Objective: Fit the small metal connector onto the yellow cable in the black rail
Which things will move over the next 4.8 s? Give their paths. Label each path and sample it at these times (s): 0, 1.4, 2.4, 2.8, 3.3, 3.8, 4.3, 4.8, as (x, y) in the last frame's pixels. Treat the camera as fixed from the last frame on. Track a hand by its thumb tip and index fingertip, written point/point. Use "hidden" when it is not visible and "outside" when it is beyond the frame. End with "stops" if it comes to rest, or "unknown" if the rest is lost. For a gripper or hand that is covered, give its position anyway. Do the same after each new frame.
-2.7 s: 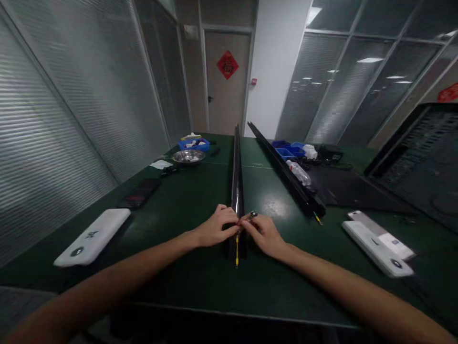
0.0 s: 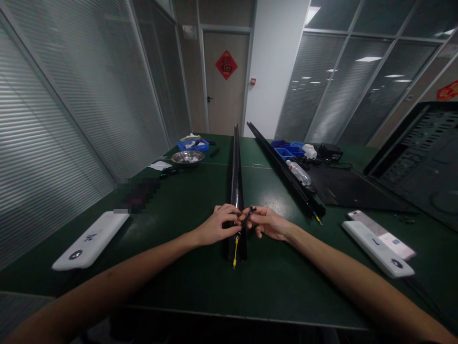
right hand: (252, 219)/(243, 213) (251, 223)/(246, 220) (250, 224)/(250, 223) (250, 226)/(250, 224) (251, 226)/(251, 225) (251, 226)/(249, 224) (251, 220)/(248, 218) (251, 216)/(246, 212)

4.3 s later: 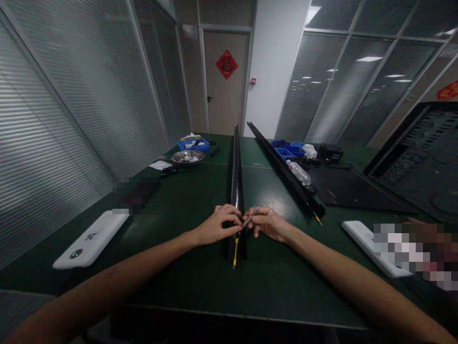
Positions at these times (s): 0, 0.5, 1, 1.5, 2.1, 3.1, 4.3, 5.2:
right hand: (251, 220)/(248, 217) (251, 216)/(246, 211) (250, 215)/(244, 211) (251, 215)/(244, 211) (249, 221)/(242, 223) (248, 221)/(243, 218) (248, 223)/(246, 221) (248, 231)/(249, 225)

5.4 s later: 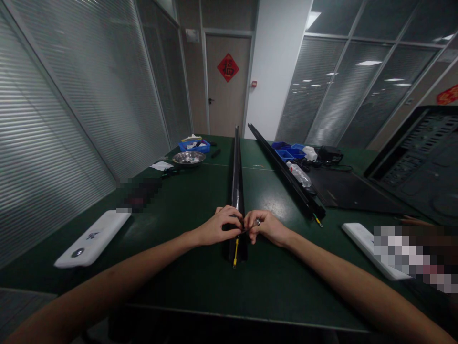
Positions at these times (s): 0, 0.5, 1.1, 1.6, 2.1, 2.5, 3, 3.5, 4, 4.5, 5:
small metal socket wrench: (252, 227) (250, 226) (247, 226) (245, 224) (243, 223) (243, 220) (245, 215) stops
right hand: (248, 233)/(250, 227) (244, 233)/(246, 228) (239, 232)/(247, 229) (238, 231)/(247, 229) (237, 228)/(246, 231) (237, 226)/(246, 230) (240, 220)/(250, 226) (241, 222)/(245, 225) (245, 220)/(248, 224) stops

